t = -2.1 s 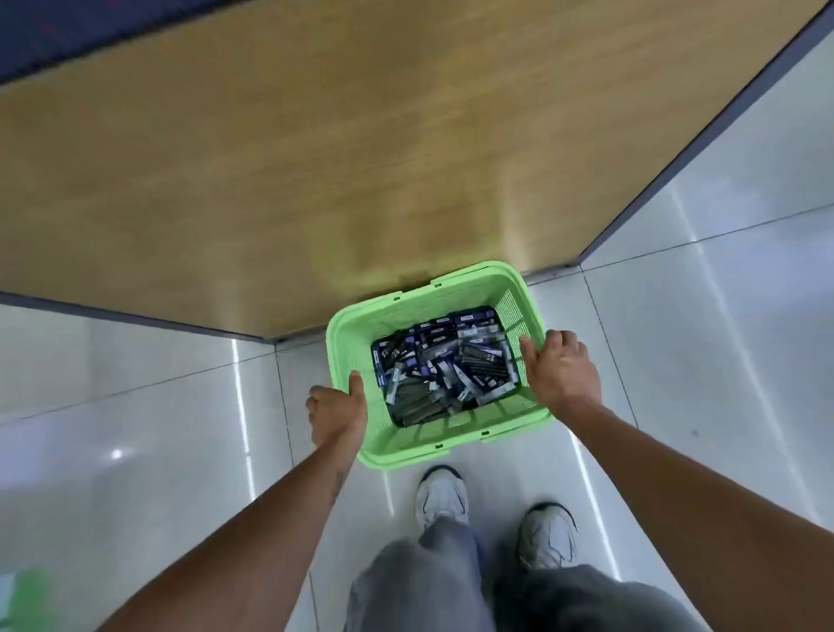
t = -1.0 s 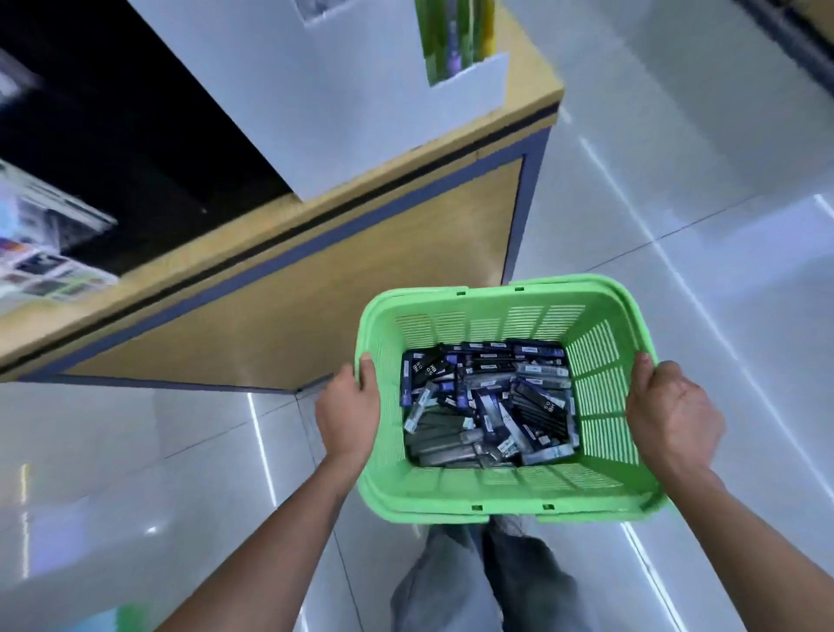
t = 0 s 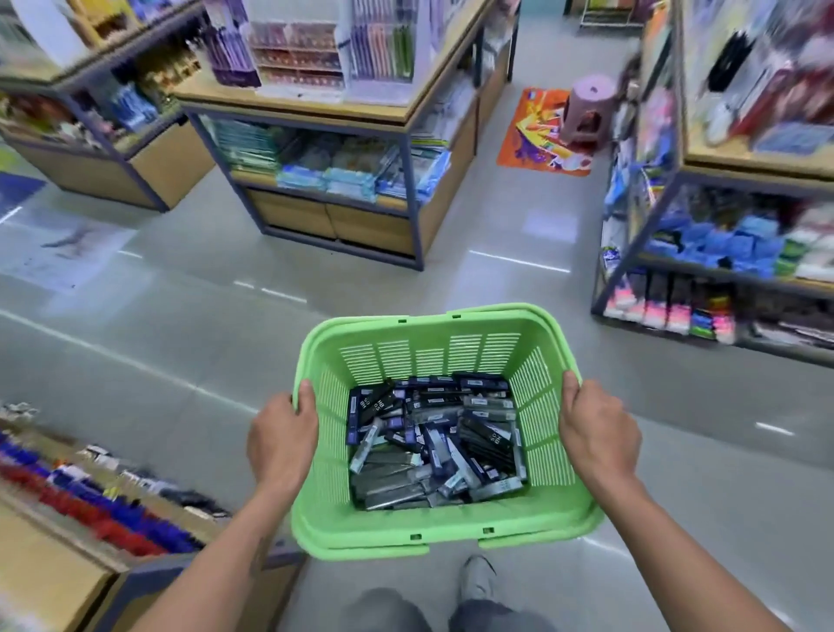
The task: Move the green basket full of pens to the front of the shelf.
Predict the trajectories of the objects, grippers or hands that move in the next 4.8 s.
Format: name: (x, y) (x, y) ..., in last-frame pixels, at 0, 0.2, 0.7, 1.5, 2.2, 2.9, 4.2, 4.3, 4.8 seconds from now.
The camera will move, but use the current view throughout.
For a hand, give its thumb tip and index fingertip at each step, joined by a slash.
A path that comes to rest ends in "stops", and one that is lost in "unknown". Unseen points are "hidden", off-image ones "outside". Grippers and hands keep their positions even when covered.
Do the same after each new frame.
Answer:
green plastic basket of pen refills: (440, 430) (482, 339) (528, 144) (584, 6) outside outside (534, 40) (531, 53) (523, 86)
left hand: (306, 372)/(307, 416) (363, 278)/(360, 316) (453, 101)/(445, 124) outside/(523, 1) outside outside (518, 51)/(523, 57) (516, 64)/(521, 70) (507, 96)/(513, 104)
right hand: (578, 365)/(581, 401) (613, 289)/(611, 325) (632, 125)/(625, 154) outside/(653, 10) outside outside (533, 25)/(539, 29) (531, 37)/(537, 41) (523, 69)/(530, 73)

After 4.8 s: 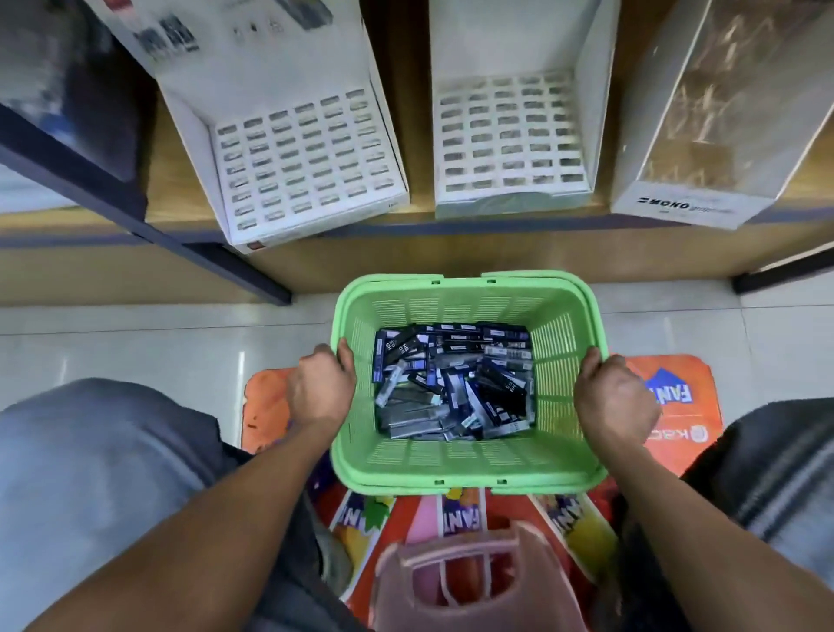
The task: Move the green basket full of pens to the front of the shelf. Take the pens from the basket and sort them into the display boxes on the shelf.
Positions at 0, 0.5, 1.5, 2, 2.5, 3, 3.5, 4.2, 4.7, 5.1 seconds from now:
silver HB lead refill case: hidden hidden hidden hidden hidden hidden hidden (461, 365) (459, 389) (473, 378)
left hand: (344, 340)/(334, 372) (343, 351)/(342, 351) (446, 374)/(450, 338) (464, 394)/(429, 352) (463, 391)/(415, 357) (458, 390)/(455, 375) (465, 397)/(458, 367) (442, 384)/(444, 374) (477, 348)/(460, 351) (455, 357)/(453, 344)
right hand: (604, 350)/(612, 383) (603, 347)/(604, 361) (487, 391)/(484, 364) (465, 391)/(495, 355) (464, 386)/(491, 354) (466, 381)/(471, 366) (467, 390)/(461, 385) (474, 358)/(474, 358) (465, 374)/(465, 368) (472, 372)/(472, 363)

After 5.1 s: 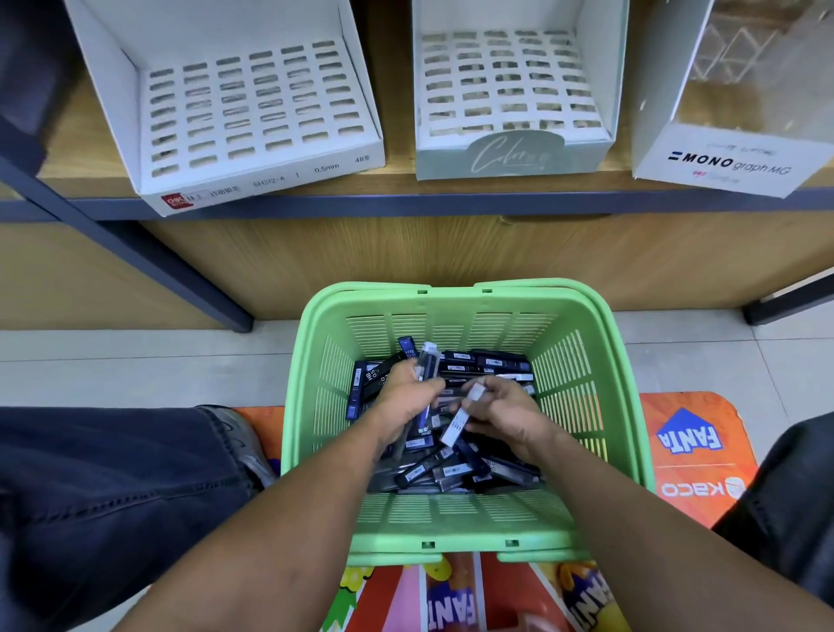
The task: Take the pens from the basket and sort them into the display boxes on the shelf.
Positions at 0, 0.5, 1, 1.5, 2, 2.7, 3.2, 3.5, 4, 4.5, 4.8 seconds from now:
silver HB lead refill case: (463, 414) (484, 348) (427, 157) outside outside outside hidden hidden hidden outside outside
dark blue lead refill case: (425, 388) (416, 340) (295, 99) outside outside outside outside outside (78, 22) outside outside
long lavender and black refill case: (420, 391) (404, 347) (288, 145) (138, 83) hidden hidden hidden (49, 50) (30, 8) (17, 37) (44, 64)
long grey and black refill case: (404, 430) (376, 393) (243, 226) (123, 165) outside (18, 186) (24, 163) (40, 131) (34, 111) (52, 128) (67, 151)
left hand: (441, 389)/(438, 373) (460, 345)/(451, 336) (399, 137)/(370, 133) (227, 53)/(221, 65) (31, 47)/(37, 53) (69, 82)/(70, 86) (156, 55)/(133, 43) outside/(152, 25) (124, 5)/outside (66, 28)/(45, 10) (99, 58)/(55, 27)
right hand: (462, 407)/(461, 397) (461, 327)/(447, 323) (438, 164)/(422, 158) outside outside outside outside outside outside outside outside

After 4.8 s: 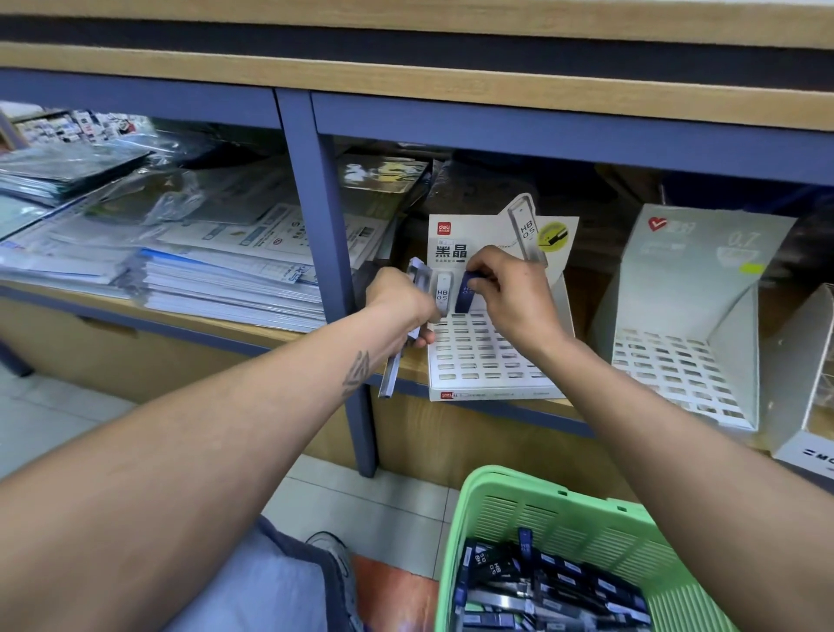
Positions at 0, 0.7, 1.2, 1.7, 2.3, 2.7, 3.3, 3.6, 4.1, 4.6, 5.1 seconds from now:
silver HB lead refill case: (420, 287) (420, 290) (421, 290) (473, 297) (493, 299) (471, 309) (444, 297) (443, 299) (441, 299) (448, 299) (455, 298)
long lavender and black refill case: (405, 317) (406, 323) (404, 323) (446, 318) (434, 299) (430, 289) (404, 315) (405, 318) (400, 311) (519, 315) (677, 305)
long grey and black refill case: (394, 357) (393, 365) (390, 366) (421, 368) (420, 354) (394, 350) (393, 363) (391, 366) (384, 361) (466, 367) (561, 362)
silver HB lead refill case: hidden hidden hidden hidden hidden hidden hidden hidden hidden (480, 327) (610, 294)
left hand: (432, 318)/(420, 303) (421, 324)/(414, 308) (422, 324)/(413, 306) (493, 309)/(480, 316) (468, 310)/(464, 306) (457, 310)/(453, 311) (429, 323)/(420, 318) (422, 327)/(417, 319) (424, 317)/(426, 309) (538, 312)/(544, 321) (657, 327)/(642, 319)
right hand: (476, 280)/(468, 273) (473, 279)/(468, 275) (476, 303)/(465, 278) (488, 272)/(490, 278) (509, 287)/(507, 286) (470, 322)/(470, 315) (456, 282)/(445, 272) (452, 285)/(445, 270) (447, 268)/(442, 257) (547, 268)/(542, 260) (728, 260)/(727, 247)

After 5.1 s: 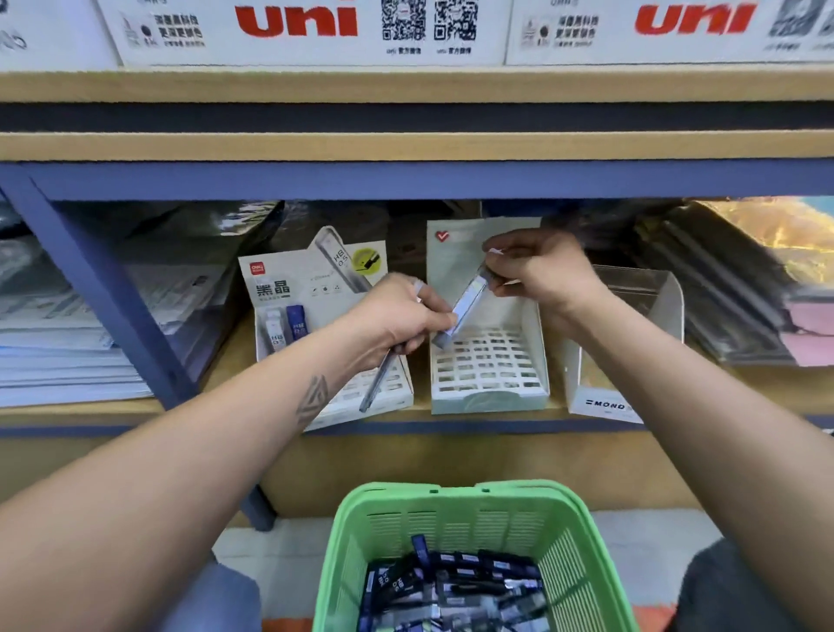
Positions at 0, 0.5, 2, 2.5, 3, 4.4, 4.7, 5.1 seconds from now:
long lavender and black refill case: (465, 302) (468, 294) hidden hidden hidden (451, 322) stops
long grey and black refill case: (382, 371) (374, 371) (420, 332) (446, 311) (476, 317) (468, 318) stops
silver HB lead refill case: (412, 302) (411, 302) (404, 312) (409, 313) (435, 320) (417, 336) stops
left hand: (453, 324)/(443, 319) (444, 324)/(425, 312) (412, 259)/(428, 276) (455, 290)/(450, 291) (477, 297)/(482, 303) (441, 336)/(422, 309) stops
right hand: (491, 259)/(489, 248) (477, 266)/(477, 255) (419, 341)/(428, 317) (448, 326)/(454, 320) (485, 276)/(471, 257) (476, 291)/(470, 288) stops

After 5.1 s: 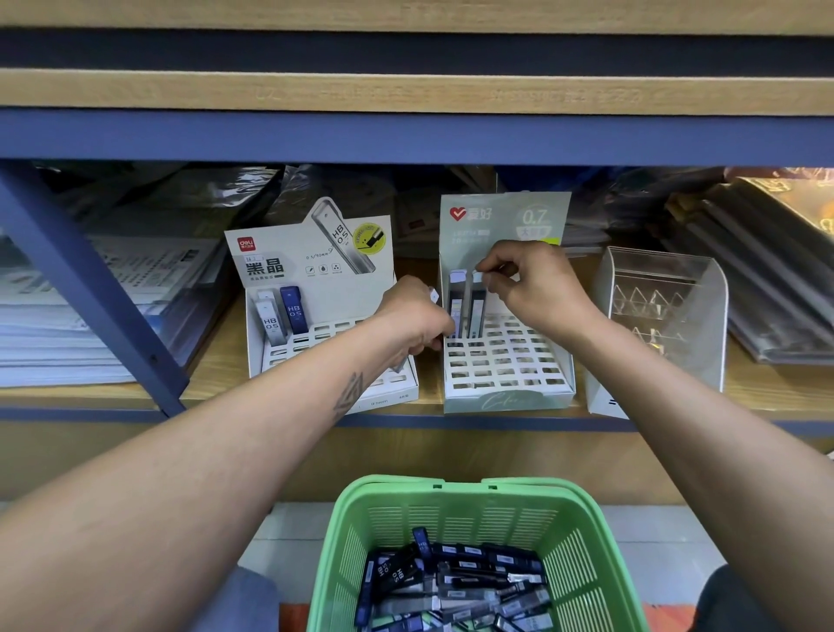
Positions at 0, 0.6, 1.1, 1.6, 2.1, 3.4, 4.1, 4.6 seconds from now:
silver HB lead refill case: (420, 321) (394, 333) (359, 315) (301, 317) (301, 318) (247, 319) stops
left hand: (450, 326)/(428, 298) (413, 357)/(425, 337) (279, 308)/(287, 309) (256, 354)/(251, 341) (250, 353)/(248, 332) (395, 598)/(393, 549) (437, 630)/(404, 568) (431, 631)/(412, 568)
right hand: (488, 276)/(478, 273) (411, 303)/(410, 295) (351, 289)/(349, 274) (266, 295)/(258, 283) (276, 305)/(263, 299) (503, 594)/(484, 537) (477, 613)/(465, 550) (459, 619)/(466, 580)

